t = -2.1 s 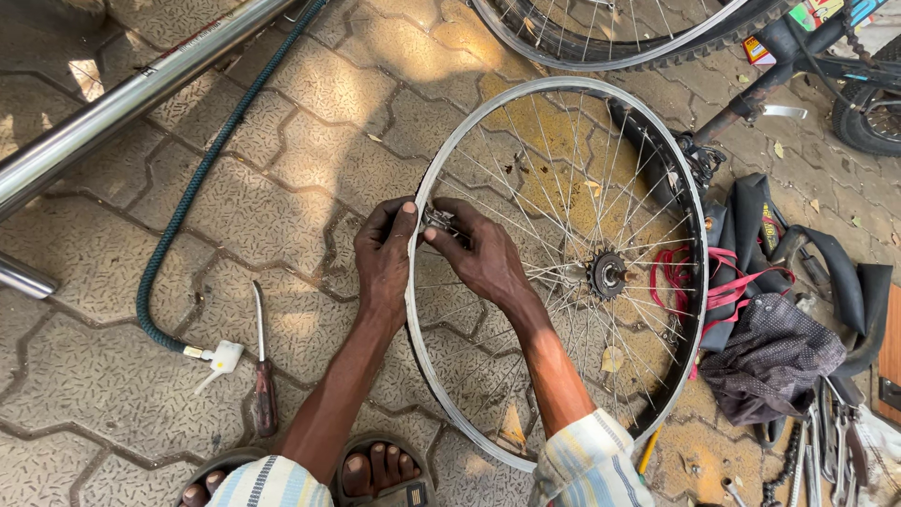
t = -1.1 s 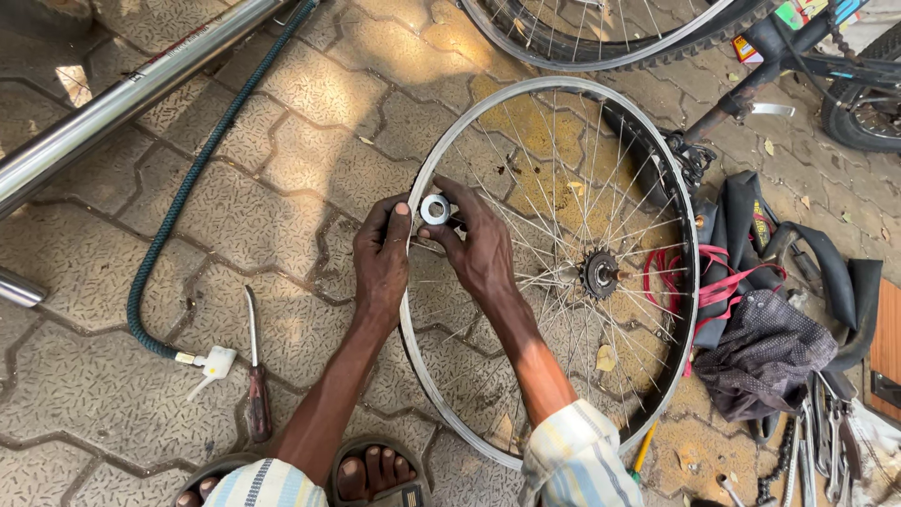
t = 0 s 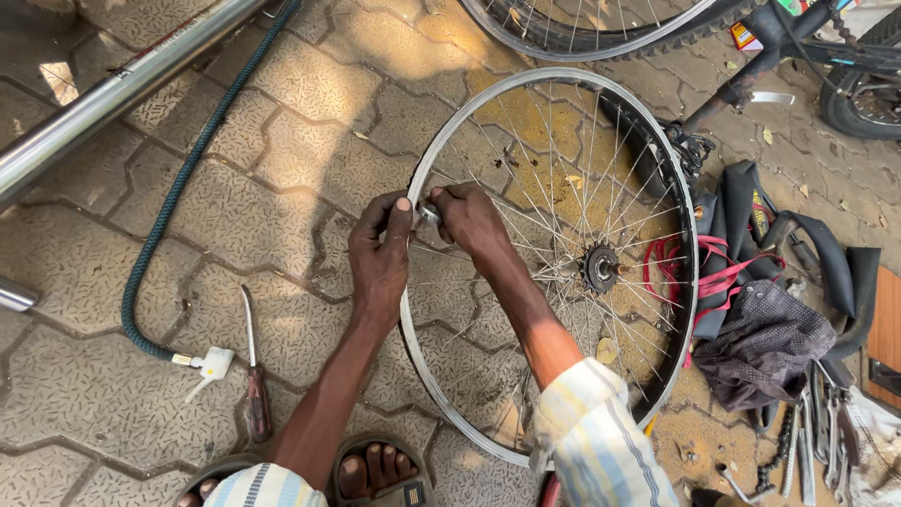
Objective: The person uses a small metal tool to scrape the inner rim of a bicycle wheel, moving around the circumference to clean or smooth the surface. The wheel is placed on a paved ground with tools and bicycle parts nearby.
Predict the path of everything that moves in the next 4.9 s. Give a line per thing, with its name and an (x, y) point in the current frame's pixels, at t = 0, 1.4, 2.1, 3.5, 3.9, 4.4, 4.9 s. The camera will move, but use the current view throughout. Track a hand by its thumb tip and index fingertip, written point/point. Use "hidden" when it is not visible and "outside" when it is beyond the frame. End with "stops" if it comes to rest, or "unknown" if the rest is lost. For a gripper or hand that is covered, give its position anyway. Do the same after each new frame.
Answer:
right hand: (432, 192)/(428, 214) (437, 208)/(432, 209) (425, 233)/(438, 203) (430, 207)/(436, 201) (437, 211)/(443, 199) stops

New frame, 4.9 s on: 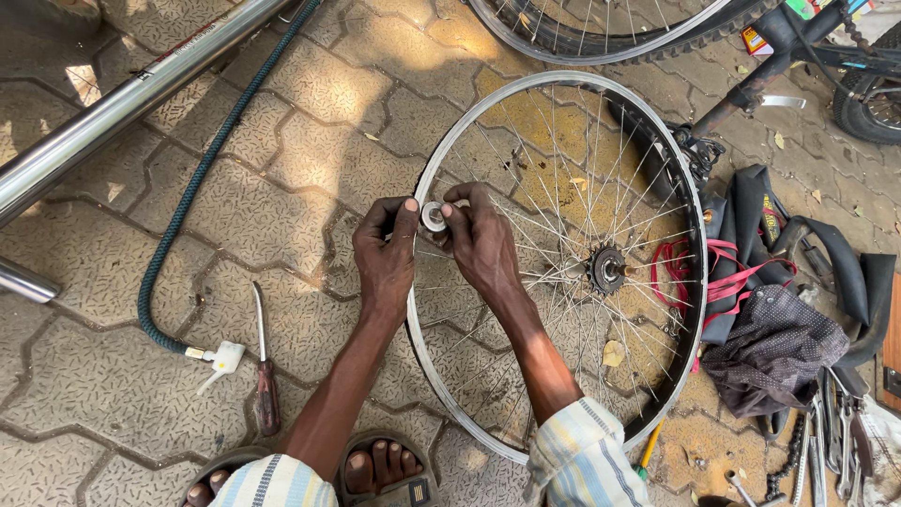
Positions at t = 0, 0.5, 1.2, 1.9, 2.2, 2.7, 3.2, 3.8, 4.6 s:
round metal spoke wrench: (435, 215) (434, 215) (432, 212) (469, 208) (445, 202) (436, 204) (439, 203) stops
left hand: (413, 205)/(420, 212) (413, 207)/(419, 212) (409, 208)/(416, 214) (416, 206)/(422, 180) (417, 210)/(421, 190) (419, 212)/(425, 188) (429, 212)/(426, 185) (417, 210)/(418, 189) (420, 210)/(421, 191)
right hand: (448, 207)/(453, 199) (439, 213)/(443, 207) (433, 222)/(434, 212) (462, 219)/(468, 197) (432, 216)/(452, 174) (438, 212)/(438, 186) (446, 187)/(445, 201) (444, 183)/(439, 206) (430, 224)/(441, 189)

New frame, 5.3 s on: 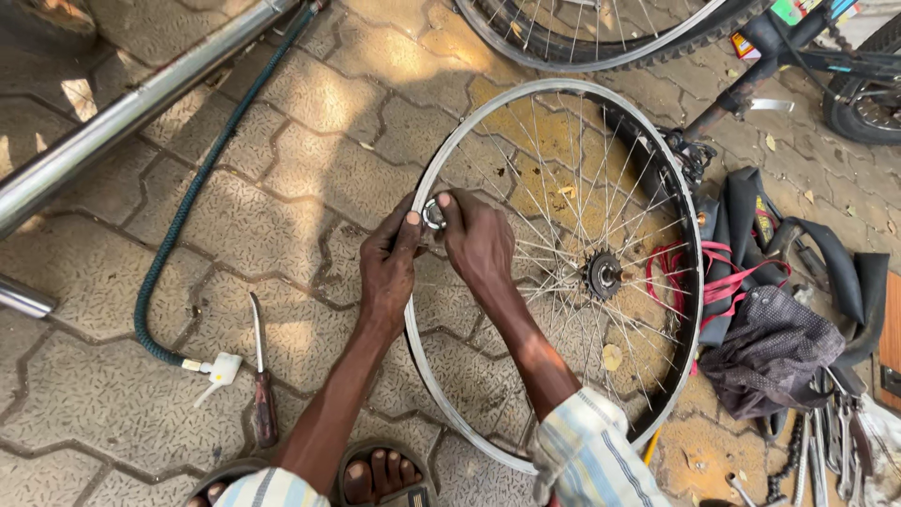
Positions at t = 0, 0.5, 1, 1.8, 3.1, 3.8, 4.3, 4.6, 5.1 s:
right hand: (448, 193)/(443, 195) (446, 197)/(444, 198) (443, 207)/(440, 200) (447, 190)/(444, 196) (426, 235)/(432, 206) (439, 187)/(442, 210) (428, 216)/(439, 206) (445, 202)/(445, 205) (445, 202)/(451, 198)

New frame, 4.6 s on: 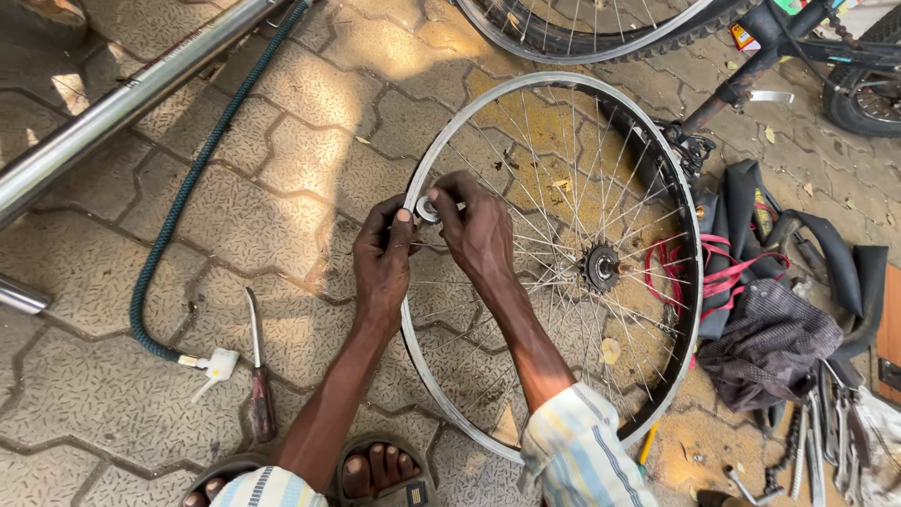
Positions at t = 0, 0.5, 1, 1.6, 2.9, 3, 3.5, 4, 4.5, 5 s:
right hand: (442, 196)/(442, 199) (442, 196)/(448, 193) (434, 203)/(433, 198) (426, 233)/(434, 200) (419, 220)/(425, 208) (420, 240)/(432, 198) (421, 228)/(434, 197) (445, 199)/(446, 188) (425, 211)/(433, 179) (419, 205)/(424, 195)

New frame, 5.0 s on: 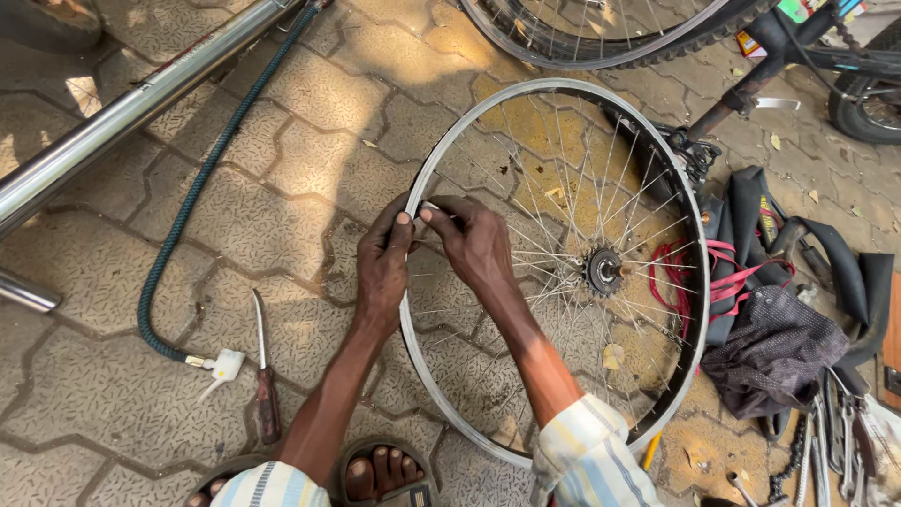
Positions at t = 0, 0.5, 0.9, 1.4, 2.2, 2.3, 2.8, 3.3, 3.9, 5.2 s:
round metal spoke wrench: (429, 210) (434, 215) (436, 214) (442, 215) (435, 218) (433, 217) (438, 220) (433, 221) (424, 216) (395, 221)
tireless spoked bicycle wheel: (555, 275) (555, 274) (557, 273) (560, 271) (555, 275) (555, 275) (556, 275) (555, 274) (549, 271) (539, 255)
left hand: (408, 214)/(417, 194) (421, 224)/(418, 200) (423, 218)/(420, 200) (423, 217)/(431, 206) (418, 216)/(417, 201) (416, 219)/(419, 205) (418, 219)/(420, 202) (415, 217)/(415, 206) (406, 215)/(405, 200) (380, 217)/(380, 212)
right hand: (425, 208)/(429, 198) (430, 192)/(428, 217) (437, 230)/(436, 199) (452, 195)/(442, 198) (420, 238)/(433, 206) (433, 230)/(434, 208) (423, 235)/(437, 206) (429, 232)/(434, 211) (428, 213)/(425, 198) (394, 226)/(405, 225)

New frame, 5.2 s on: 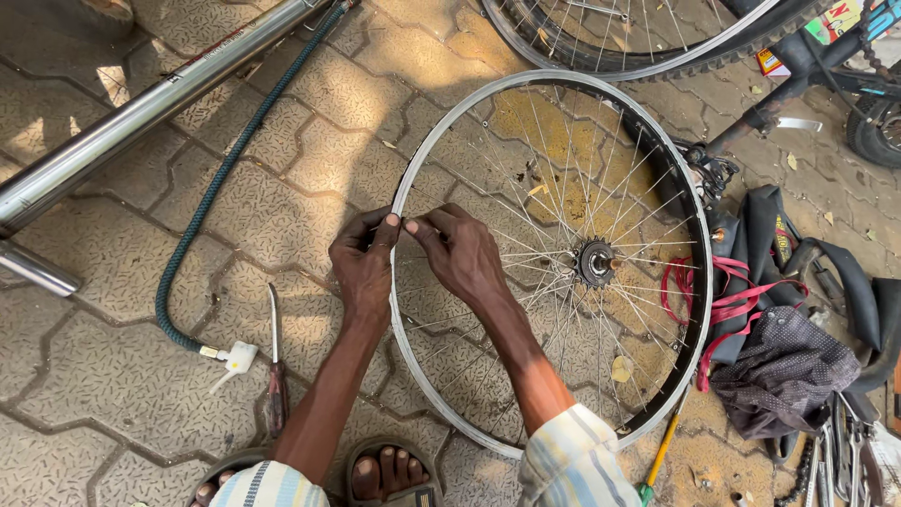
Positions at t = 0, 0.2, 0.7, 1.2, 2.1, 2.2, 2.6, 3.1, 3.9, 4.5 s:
right hand: (409, 228)/(419, 227) (412, 249)/(428, 219) (402, 249)/(413, 212) (412, 234)/(420, 229) (409, 240)/(412, 231) (426, 216)/(424, 215) (404, 252)/(417, 218) (401, 267)/(406, 227) (400, 258)/(418, 215) (409, 259)/(420, 225)

